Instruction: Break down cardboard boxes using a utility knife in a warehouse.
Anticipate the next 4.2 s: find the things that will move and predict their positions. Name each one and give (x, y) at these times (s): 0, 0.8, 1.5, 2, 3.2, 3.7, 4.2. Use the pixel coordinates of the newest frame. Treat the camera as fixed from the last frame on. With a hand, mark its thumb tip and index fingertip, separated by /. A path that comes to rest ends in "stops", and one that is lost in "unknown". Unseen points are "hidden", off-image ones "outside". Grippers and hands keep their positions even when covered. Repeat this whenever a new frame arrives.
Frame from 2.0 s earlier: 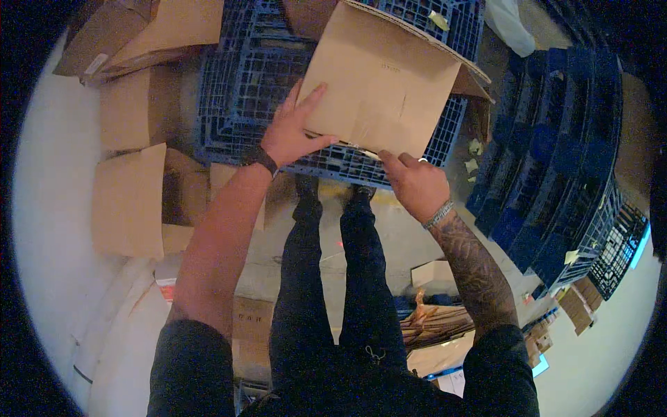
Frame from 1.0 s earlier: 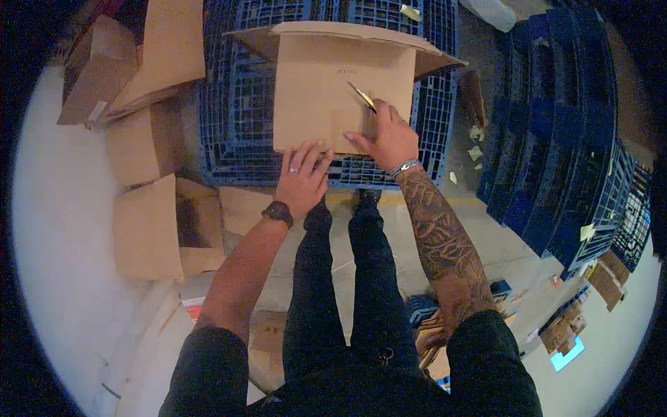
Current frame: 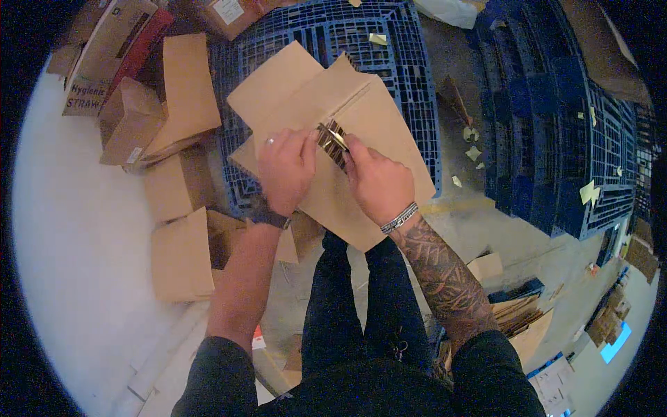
utility knife: (337, 139) (451, 224) (405, 176) (432, 225) (323, 274) (389, 178) (412, 36)
cardboard box with black striped tape: (333, 141) (329, 146) (294, 158) (314, 189) (320, 219) (361, 213) (323, 46)
left hand: (314, 136)/(310, 136) (239, 151)/(245, 157) (186, 167)/(199, 173) (177, 209)/(189, 211) (262, 204)/(259, 188) (284, 309)/(291, 283) (337, 219)/(326, 186)
right hand: (353, 160)/(354, 142) (445, 228)/(447, 217) (409, 184)/(400, 192) (418, 241)/(424, 231) (341, 266)/(343, 260) (411, 174)/(407, 163) (441, 44)/(442, 38)

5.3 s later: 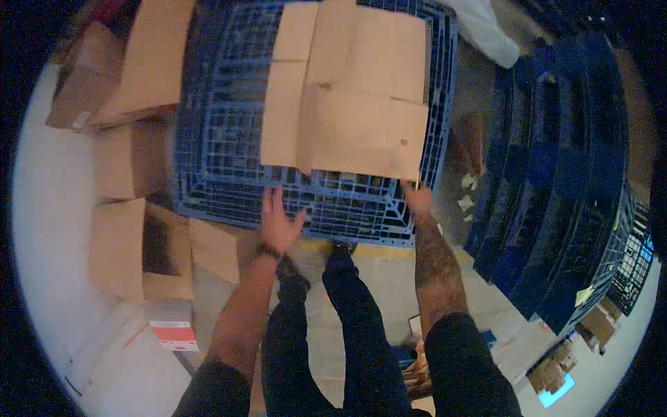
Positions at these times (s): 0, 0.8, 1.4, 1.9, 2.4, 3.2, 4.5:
utility knife: (417, 185) (426, 198) (438, 199) (372, 270) (246, 230) (290, 262) (247, 265)
cardboard box with black striped tape: (349, 92) (356, 130) (358, 125) (368, 114) stops
small cardboard box with clear tape: (221, 250) (221, 250) (221, 250) (221, 250) (218, 240) (180, 222) (194, 226)
left hand: (298, 214)/(272, 190) (368, 166)/(381, 158) (292, 149)/(300, 110) (261, 277)/(240, 259) (249, 290)/(242, 281) (224, 237)/(210, 214) (229, 231)/(206, 213)
right hand: (396, 182)/(410, 190) (411, 198)/(425, 199) (415, 201)/(432, 203) (358, 271)/(370, 264) (235, 251)/(245, 236) (294, 275)/(297, 272) (251, 283)/(254, 257)

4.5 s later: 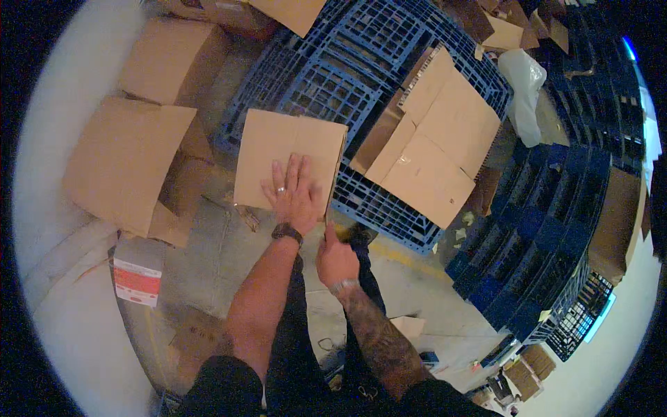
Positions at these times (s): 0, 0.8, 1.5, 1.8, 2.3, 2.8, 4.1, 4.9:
utility knife: (327, 224) (319, 121) (422, 270) (445, 305) hidden hidden (531, 370) (540, 403)
small cardboard box with clear tape: (290, 165) (263, 138) (273, 207) (163, 264) hidden hidden outside outside
left hand: (316, 185)/(303, 158) (273, 210)/(270, 191) (209, 201)/(202, 201) (90, 293)/(95, 280) unknown
right hand: (327, 243)/(338, 219) (293, 144)/(322, 132) (412, 280)/(420, 269) (439, 319)/(447, 299) unknown

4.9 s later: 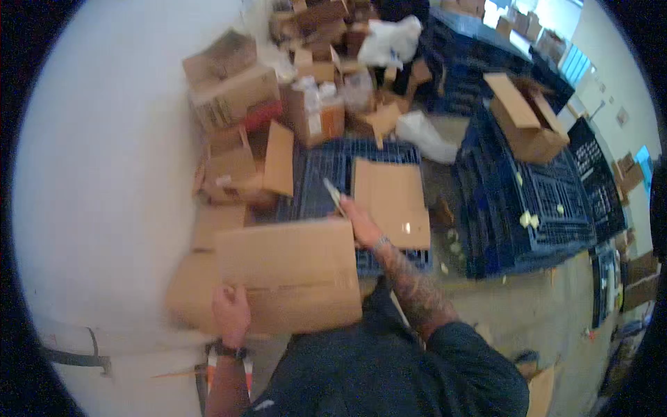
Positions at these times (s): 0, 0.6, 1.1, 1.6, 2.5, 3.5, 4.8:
utility knife: (333, 194) (353, 266) (354, 276) (348, 270) (305, 292) (304, 296) (401, 225)
small cardboard box with clear tape: (289, 276) (279, 278) (278, 281) (302, 262) (310, 257) (310, 265) (306, 253)
left hand: (242, 288)/(232, 297) (224, 291)/(226, 304) (224, 293)/(224, 306) (247, 289)/(246, 301) (277, 256)/(291, 226) (284, 270)/(281, 249) (311, 286)/(300, 278)
right hand: (341, 203)/(336, 215) (362, 274)/(364, 277) (364, 289)/(368, 290) (357, 283)/(355, 269) (316, 295)/(312, 288) (319, 300)/(310, 291) (385, 232)/(386, 230)

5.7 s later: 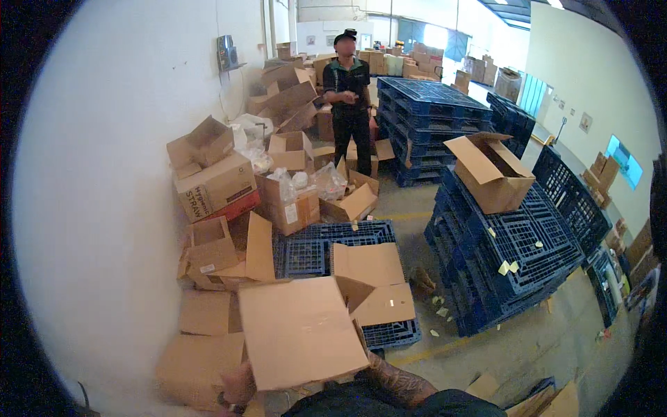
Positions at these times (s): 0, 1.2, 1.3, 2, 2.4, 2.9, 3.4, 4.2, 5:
utility knife: hidden (392, 345) (391, 346) (436, 322) (441, 367) (482, 408) (493, 371) (481, 359) (413, 408)
small cardboard box with clear tape: (302, 332) (304, 347) (304, 346) (336, 357) (335, 302) (381, 257) (377, 282) stops
large cardboard box with brown tape: (198, 370) (198, 370) (198, 370) (198, 370) (198, 370) (198, 370) (198, 370) (216, 364) (245, 344)
left hand: (241, 369)/(260, 357) (243, 379)/(241, 349) (241, 382)/(240, 352) (277, 383)/(277, 362) (307, 332)/(316, 314) (391, 289)/(403, 276) (370, 363)/(364, 364) (284, 396)/(277, 392) (218, 280)/(219, 268)
right hand: (343, 320)/(336, 328) (371, 362)/(368, 347) (370, 361)/(365, 347) (423, 351)/(432, 322) (430, 373)/(437, 373) (474, 410)/(478, 410) (487, 374)/(489, 378) (473, 360)/(479, 364) (408, 416)/(415, 412)

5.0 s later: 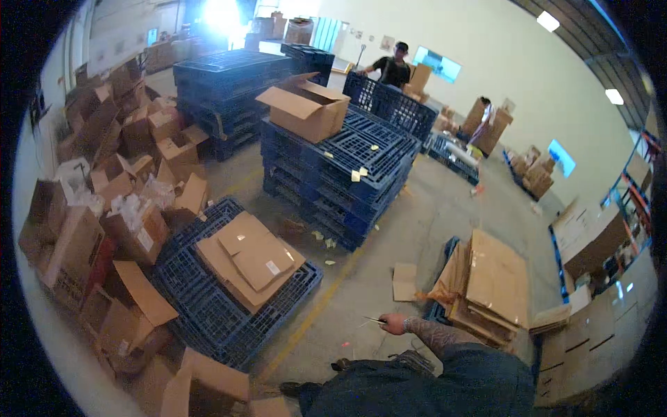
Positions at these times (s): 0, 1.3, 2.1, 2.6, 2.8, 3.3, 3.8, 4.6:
utility knife: (375, 320) (397, 344) (331, 303) (249, 319) (245, 319) (234, 336) (253, 305) (219, 324)
large cardboard box with brown tape: (214, 388) (197, 281) (204, 286) (192, 298) (186, 297) (174, 322) (177, 321) (190, 299)
left hand: (140, 350)/(130, 338) (239, 330)/(216, 321) (223, 352)/(203, 343) (207, 344)/(190, 345) (221, 350)/(203, 347) (223, 349)/(196, 347) (228, 352)/(197, 357) (239, 356)/(233, 350)
right hand: (379, 328)/(379, 322) (403, 353)/(406, 350) (326, 308)/(330, 304) (254, 322)/(256, 320) (253, 321)/(249, 318) (239, 331)/(232, 330) (259, 302)/(255, 299) (228, 334)/(225, 323)

